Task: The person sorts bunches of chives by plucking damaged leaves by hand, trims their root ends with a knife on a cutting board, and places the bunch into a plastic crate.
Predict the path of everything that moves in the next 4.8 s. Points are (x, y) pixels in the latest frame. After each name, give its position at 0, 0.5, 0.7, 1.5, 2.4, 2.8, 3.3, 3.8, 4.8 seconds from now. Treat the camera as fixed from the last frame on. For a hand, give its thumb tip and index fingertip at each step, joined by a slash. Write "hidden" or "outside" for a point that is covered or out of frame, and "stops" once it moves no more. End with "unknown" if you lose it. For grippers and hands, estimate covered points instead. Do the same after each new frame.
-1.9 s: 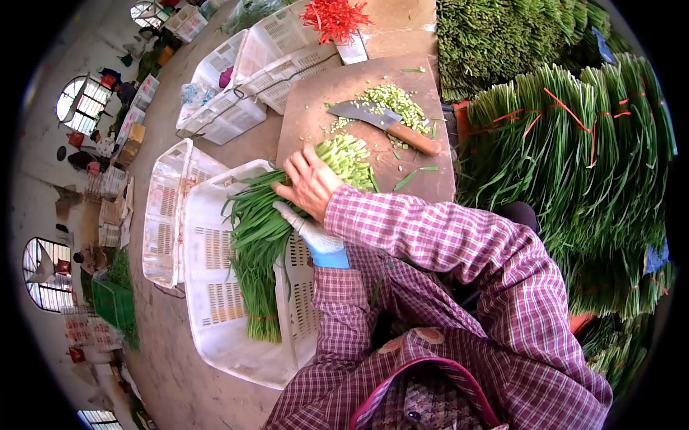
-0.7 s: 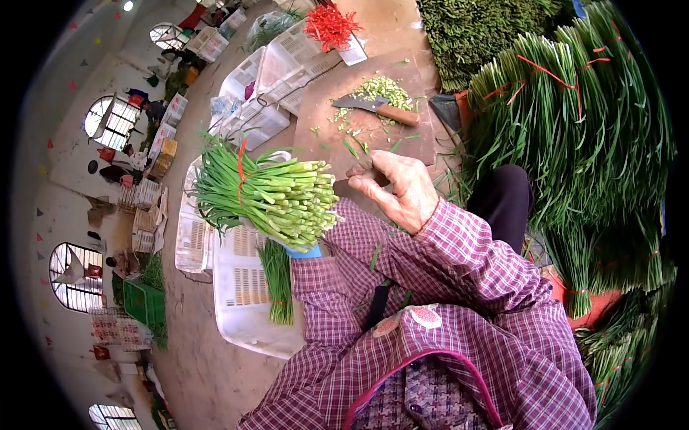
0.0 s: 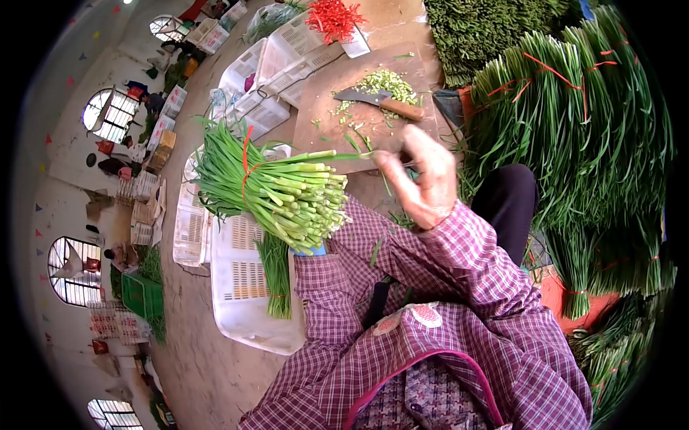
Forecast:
single chive stalk: (342, 157) (406, 126) (432, 115) (417, 139) stops
right hand: (382, 156)/(396, 153) (460, 151)/(459, 139) (353, 187)/(374, 177) (327, 213)/(332, 197) (351, 215)/(346, 203) (380, 197)/(394, 184) (345, 213)/(340, 202) (325, 215)/(329, 202) (482, 154)/(484, 148)

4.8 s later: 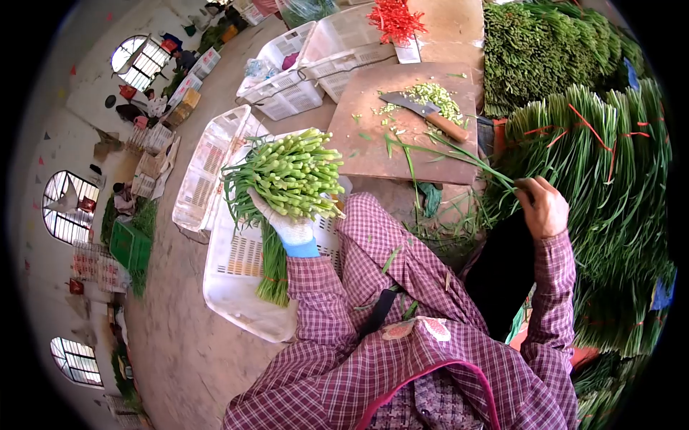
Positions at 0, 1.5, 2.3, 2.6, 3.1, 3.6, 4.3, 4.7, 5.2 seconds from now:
chive bunch tied with red band: (287, 177) (301, 176) (296, 166) (297, 168) (307, 165) (285, 173) (300, 163) (297, 167) (293, 174)
single chive stalk: hidden hidden hidden hidden (398, 167) (499, 137) hidden hidden hidden
single chive stalk: hidden hidden hidden hidden hidden hidden (349, 204) (415, 197) hidden
left hand: (247, 190)/(269, 162) (260, 200)/(287, 167) (255, 181)/(293, 152) (256, 178)/(294, 153) (264, 172)/(301, 148) (244, 187)/(274, 161) (250, 186)/(282, 153) (255, 189)/(284, 157) (269, 196)/(288, 168)
right hand: (519, 191)/(521, 186) (413, 136)/(421, 144) (355, 194)/(367, 182) (367, 188)/(378, 182) (442, 165)/(454, 166) (558, 160)/(559, 157) (361, 197)/(358, 214) (485, 209)/(475, 219) (452, 201)/(462, 193)

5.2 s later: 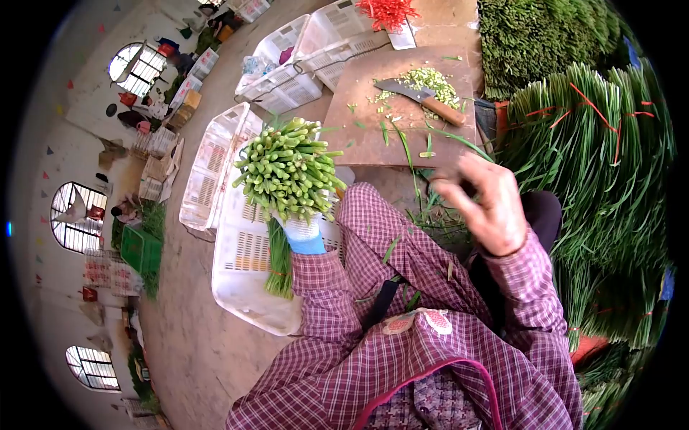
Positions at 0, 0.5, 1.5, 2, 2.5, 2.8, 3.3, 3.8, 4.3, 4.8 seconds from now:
chive bunch tied with red band: (289, 169) (301, 163) (303, 166) (305, 162) (307, 161) (285, 170) (293, 166) (293, 166) (296, 164) (285, 172)
single chive stalk: hidden hidden hidden hidden (415, 130) (479, 110) (473, 122) (466, 137) (457, 155) (457, 155)
left hand: (267, 192)/(283, 163) (277, 188)/(281, 157) (267, 173)/(289, 135) (270, 173)/(292, 138) (269, 169)/(298, 133) (248, 182)/(273, 149) (262, 177)/(291, 132) (269, 176)/(291, 137) (277, 171)/(298, 134) (253, 177)/(277, 143)
right hand: (442, 188)/(454, 179) (345, 176)/(351, 155) (374, 156)/(376, 141) (375, 150)/(384, 142) (465, 132)/(475, 131) (597, 148)/(596, 150) (386, 158)/(393, 127) (362, 155)/(378, 135) (364, 149)/(378, 135) (379, 176)/(386, 158)

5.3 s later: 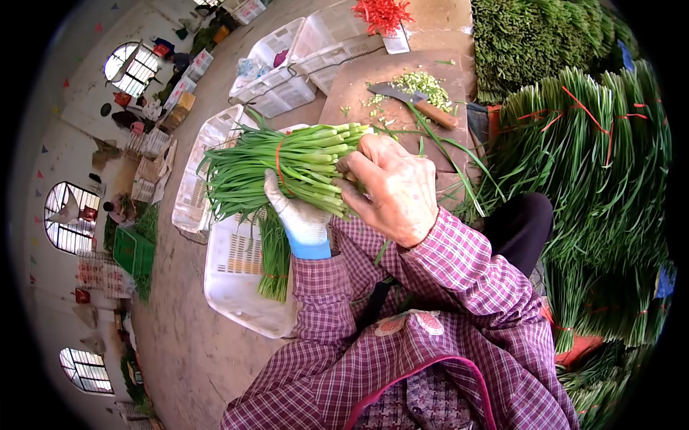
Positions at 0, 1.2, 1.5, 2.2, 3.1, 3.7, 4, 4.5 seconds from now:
chive bunch tied with red band: (285, 169) (263, 178) (288, 171) (287, 163) (273, 173) (276, 167) (274, 166) (256, 171)
left hand: (263, 171)/(288, 140) (229, 189)/(255, 163) (247, 175)/(270, 150) (261, 169)/(288, 139) (240, 184)/(268, 154) (254, 178)/(281, 143) (260, 176)/(288, 144) (264, 183)/(273, 153)
right hand: (349, 182)/(353, 167) (515, 166)/(525, 173) (427, 183)/(447, 177) (342, 176)/(350, 164) (400, 143)/(408, 141) (338, 178)/(351, 164) (355, 166)/(361, 156) (354, 167)/(358, 170)

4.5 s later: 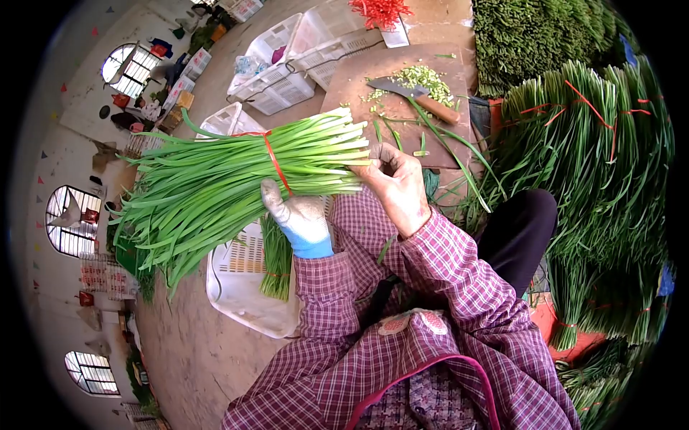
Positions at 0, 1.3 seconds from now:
chive bunch tied with red band: (253, 172) (283, 160)
right hand: (354, 167)/(358, 169) (335, 200)/(307, 155)

